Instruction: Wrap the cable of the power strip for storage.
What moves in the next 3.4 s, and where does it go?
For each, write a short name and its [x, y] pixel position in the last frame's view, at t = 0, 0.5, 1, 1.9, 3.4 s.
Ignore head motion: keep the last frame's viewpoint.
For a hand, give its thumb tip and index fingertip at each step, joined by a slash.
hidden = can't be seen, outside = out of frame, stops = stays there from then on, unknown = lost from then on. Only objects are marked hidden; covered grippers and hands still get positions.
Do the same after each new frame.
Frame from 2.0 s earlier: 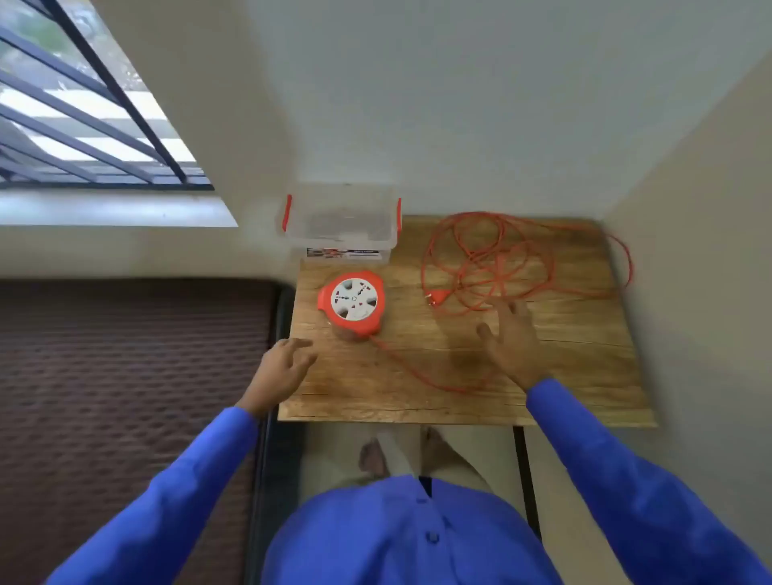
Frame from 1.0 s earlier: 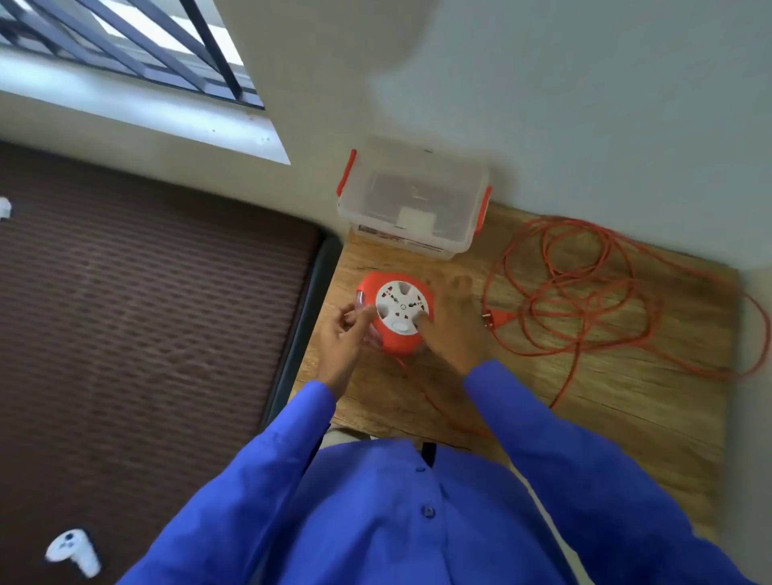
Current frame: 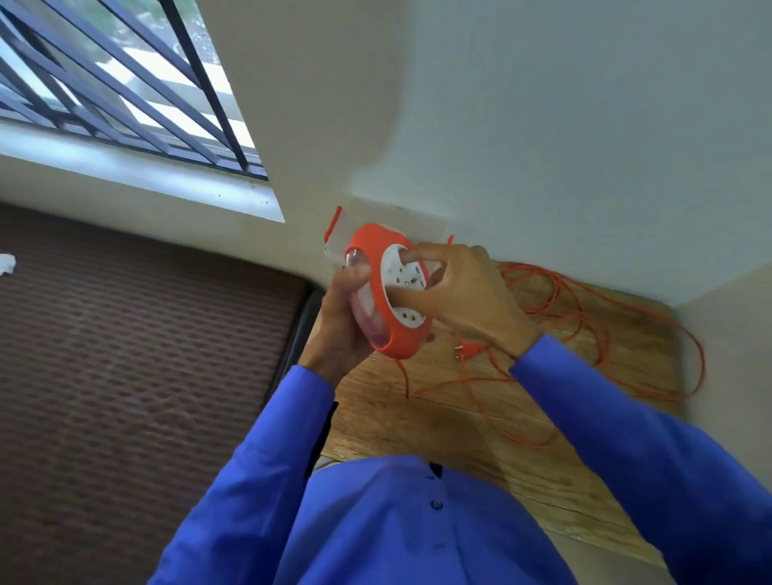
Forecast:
orange and white power strip reel with cable: [390, 291] [391, 301] [409, 308] [398, 297] [403, 297]
left hand: [387, 263]/[430, 260] [391, 278]/[418, 262] [420, 293]/[447, 278] [403, 281]/[429, 266] [413, 274]/[424, 272]
right hand: [385, 283]/[395, 258] [420, 307]/[406, 277] [430, 265]/[437, 321] [404, 254]/[451, 297] [404, 271]/[446, 317]

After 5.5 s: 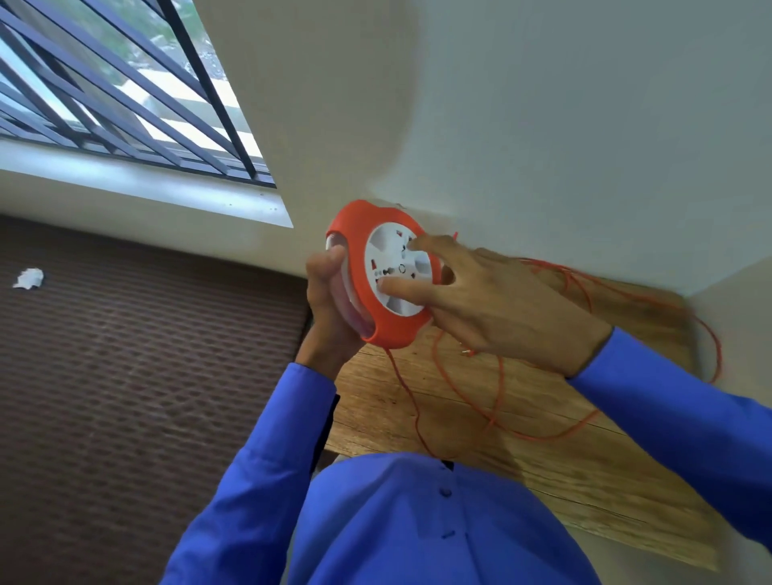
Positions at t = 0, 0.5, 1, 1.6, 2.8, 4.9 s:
orange and white power strip reel with cable: hidden hidden [400, 257] [406, 279] [426, 297] [439, 308]

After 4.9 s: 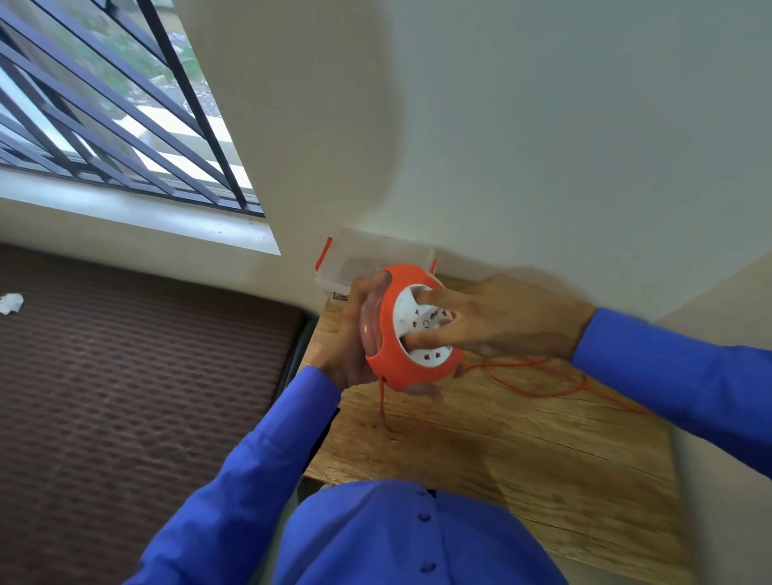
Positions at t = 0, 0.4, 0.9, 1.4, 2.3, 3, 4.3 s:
orange and white power strip reel with cable: [413, 328] [406, 310] [402, 311] [406, 329] [399, 332] [392, 322] [400, 338]
left hand: [393, 274]/[443, 301] [393, 273]/[436, 285] [387, 272]/[432, 282] [381, 275]/[432, 296] [380, 281]/[428, 304] [369, 274]/[417, 294] [390, 287]/[440, 329]
right hand: [454, 334]/[409, 331] [410, 317]/[407, 284] [421, 335]/[409, 333] [430, 343]/[400, 325] [444, 364]/[400, 336] [418, 356]/[404, 347] [462, 359]/[415, 349]

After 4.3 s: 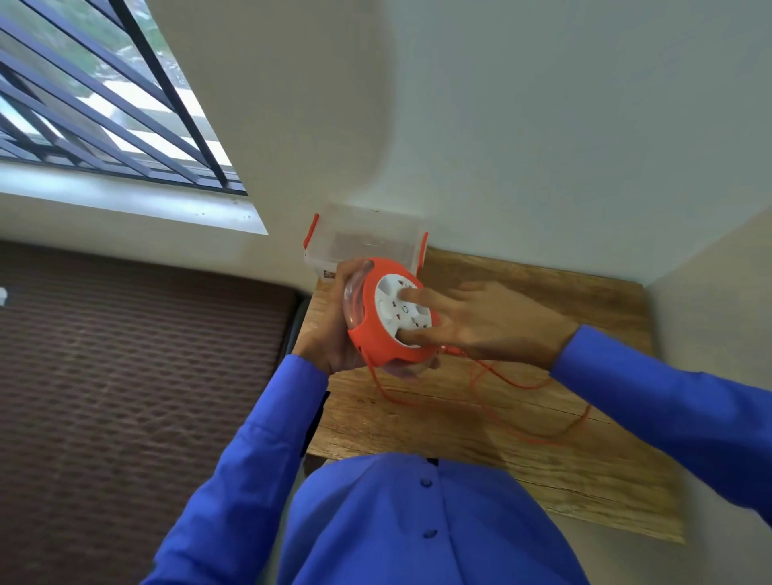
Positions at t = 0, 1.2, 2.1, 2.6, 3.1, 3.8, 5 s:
orange and white power strip reel with cable: [392, 314] [392, 321] [383, 302] [401, 291] [419, 279] [401, 338] [442, 321]
left hand: [378, 262]/[433, 302] [360, 274]/[416, 291] [363, 255]/[414, 282] unknown
right hand: [456, 332]/[408, 324] [433, 340]/[399, 334] [428, 332]/[418, 330] unknown

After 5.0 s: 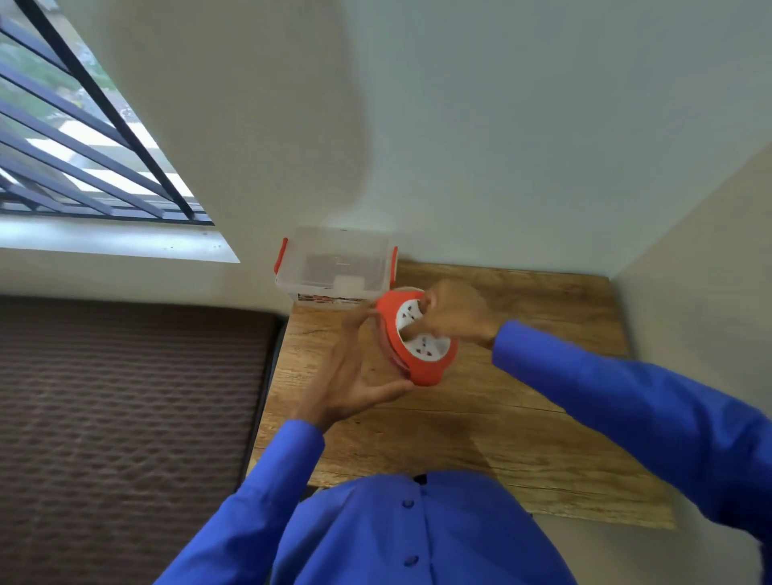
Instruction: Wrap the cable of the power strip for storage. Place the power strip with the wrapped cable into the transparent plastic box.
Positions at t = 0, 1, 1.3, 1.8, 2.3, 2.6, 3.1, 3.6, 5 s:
orange and white power strip reel with cable: [416, 335] [462, 345] [462, 345] [462, 345] [462, 345] [462, 345] [462, 345] [442, 371] [356, 266]
transparent plastic box lid: [337, 262] [337, 262] [337, 262] [337, 262] [354, 258] [351, 250] [328, 262] [297, 278] [345, 244]
left hand: [414, 379]/[379, 306] [282, 308]/[268, 303] [280, 275]/[276, 272] [290, 254]/[303, 274] [310, 264]/[302, 265] [299, 257]/[309, 266] [274, 267]/[286, 277] [296, 314]/[310, 318] [288, 254]/[294, 261]
right hand: [403, 336]/[423, 330] [396, 283]/[403, 284] [376, 267]/[383, 265] [411, 265]/[398, 276] [410, 274]/[397, 275] [403, 275]/[396, 279] [445, 300]/[460, 291] [434, 356]/[453, 345] [423, 224]/[407, 236]

